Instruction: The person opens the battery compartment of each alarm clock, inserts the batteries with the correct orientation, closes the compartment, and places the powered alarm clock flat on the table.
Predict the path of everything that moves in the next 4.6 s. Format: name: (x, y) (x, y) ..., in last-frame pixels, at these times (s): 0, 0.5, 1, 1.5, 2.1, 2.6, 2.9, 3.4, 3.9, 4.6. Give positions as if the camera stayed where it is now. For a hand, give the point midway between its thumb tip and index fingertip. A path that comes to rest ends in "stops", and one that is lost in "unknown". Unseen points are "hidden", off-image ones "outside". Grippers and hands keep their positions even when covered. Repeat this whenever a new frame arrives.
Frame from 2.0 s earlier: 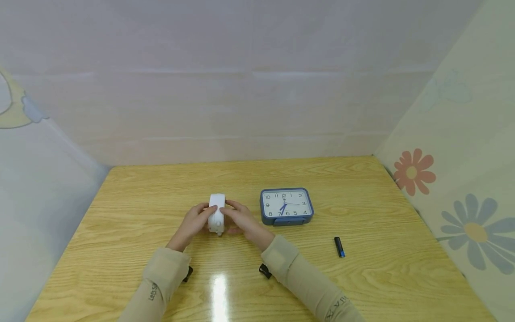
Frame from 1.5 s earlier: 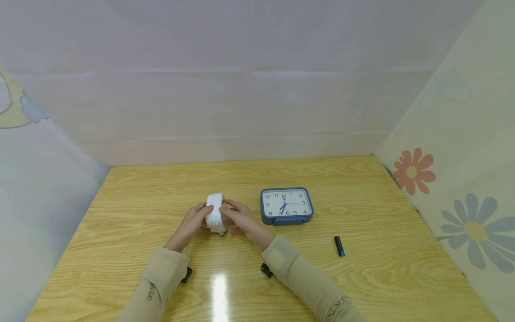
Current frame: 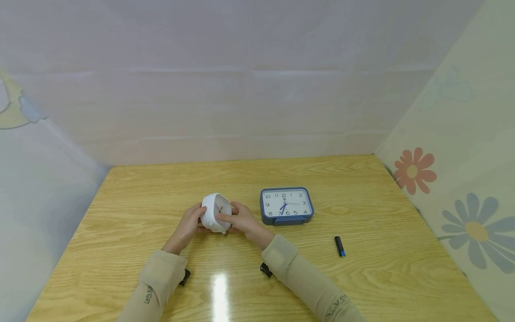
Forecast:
left hand: (214, 207) (211, 206) (207, 204) (206, 205) (206, 209) (205, 210) (205, 211) (205, 213) (206, 211) (201, 210)

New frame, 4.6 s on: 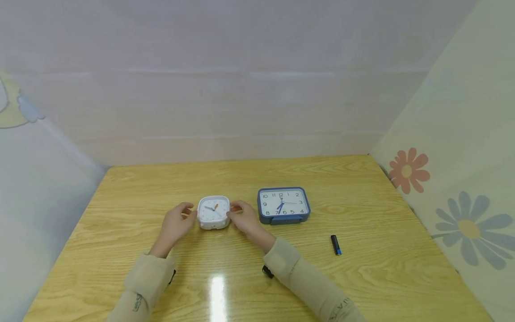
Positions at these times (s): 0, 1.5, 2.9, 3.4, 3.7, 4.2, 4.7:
left hand: (199, 210) (230, 216) (257, 207) (263, 205) stops
right hand: (233, 210) (273, 214) (314, 204) (314, 204) (312, 203) stops

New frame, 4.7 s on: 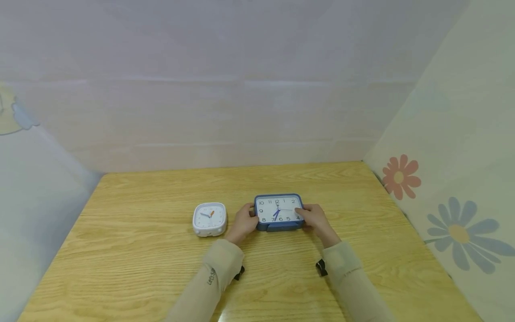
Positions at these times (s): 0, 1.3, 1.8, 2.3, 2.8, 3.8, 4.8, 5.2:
left hand: (261, 212) (260, 213) (260, 214) (261, 214) (262, 214) (265, 216) (276, 201) (281, 202)
right hand: (304, 209) (309, 206) (309, 203) (309, 200) (308, 198) (308, 195) stops

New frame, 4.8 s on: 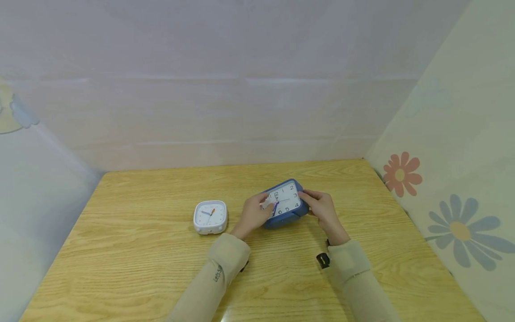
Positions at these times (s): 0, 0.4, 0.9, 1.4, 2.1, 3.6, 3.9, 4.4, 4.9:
left hand: (277, 199) (281, 200) (282, 201) (282, 200) (285, 199) (287, 191) (286, 190) (283, 191) (280, 192)
right hand: (307, 192) (308, 191) (306, 193) (302, 191) (301, 189) (294, 192) (293, 192) stops

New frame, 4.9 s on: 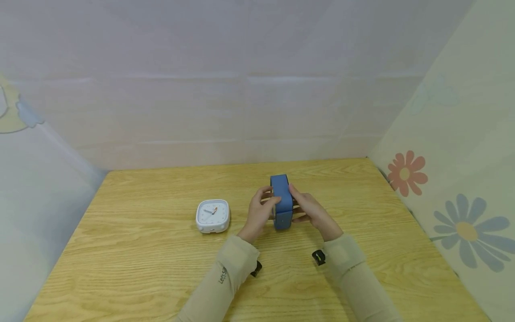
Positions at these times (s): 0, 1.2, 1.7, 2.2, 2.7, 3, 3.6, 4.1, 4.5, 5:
blue rectangular alarm clock: (282, 201) (274, 201) (272, 201) (274, 202) (274, 203) (275, 203) (275, 205) (275, 206) stops
left hand: (282, 191) (269, 194) (268, 194) (268, 198) (263, 195) (261, 197) (263, 201) (262, 204) (260, 206) (258, 208)
right hand: (292, 193) (287, 203) (288, 205) (291, 205) (295, 205) (293, 208) (293, 207) (295, 207) (303, 205) (304, 206)

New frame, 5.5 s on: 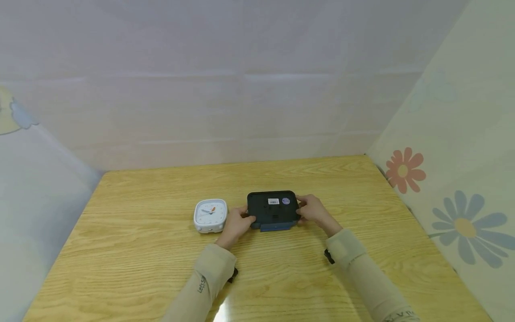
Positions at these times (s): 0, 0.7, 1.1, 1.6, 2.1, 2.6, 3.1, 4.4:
right hand: (302, 204) (299, 204) (284, 211) (281, 214) stops

